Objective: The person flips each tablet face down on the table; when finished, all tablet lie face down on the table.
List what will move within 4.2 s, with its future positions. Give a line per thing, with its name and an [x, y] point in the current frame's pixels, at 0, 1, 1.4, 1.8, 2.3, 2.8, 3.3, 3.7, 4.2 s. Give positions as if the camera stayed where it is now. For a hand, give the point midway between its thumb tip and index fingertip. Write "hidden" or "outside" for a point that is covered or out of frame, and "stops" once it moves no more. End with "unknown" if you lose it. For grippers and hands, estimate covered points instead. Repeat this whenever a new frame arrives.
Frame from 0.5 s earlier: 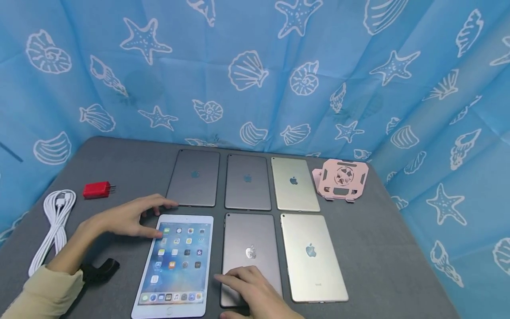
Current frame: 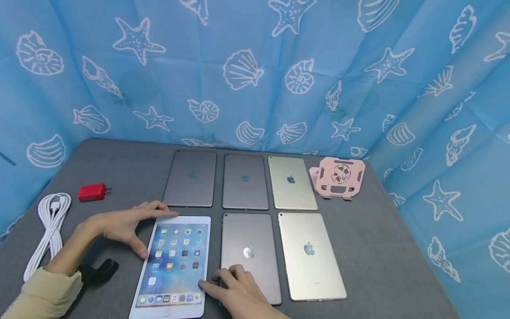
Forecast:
white-front tablet with gold back: [174, 265] [174, 265] [173, 264] [173, 262] [176, 261] [187, 256] [196, 251] [189, 245] [178, 247]
left hand: [169, 234] [171, 234] [172, 233] [172, 231] [178, 229] [189, 226] [201, 223] [195, 209] [191, 202]
right hand: [203, 305] [197, 296] [198, 291] [197, 285] [197, 293] [202, 292] [198, 287] [183, 286] [176, 279]

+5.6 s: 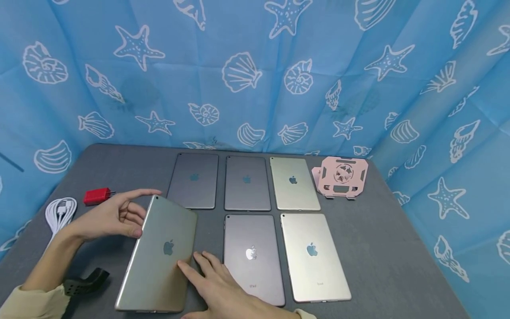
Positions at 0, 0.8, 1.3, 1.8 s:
white-front tablet with gold back: [160, 255] [167, 261] [172, 263] [176, 263]
left hand: [157, 211] [160, 224] [168, 228] [173, 228]
right hand: [182, 290] [187, 296] [191, 296] [197, 295]

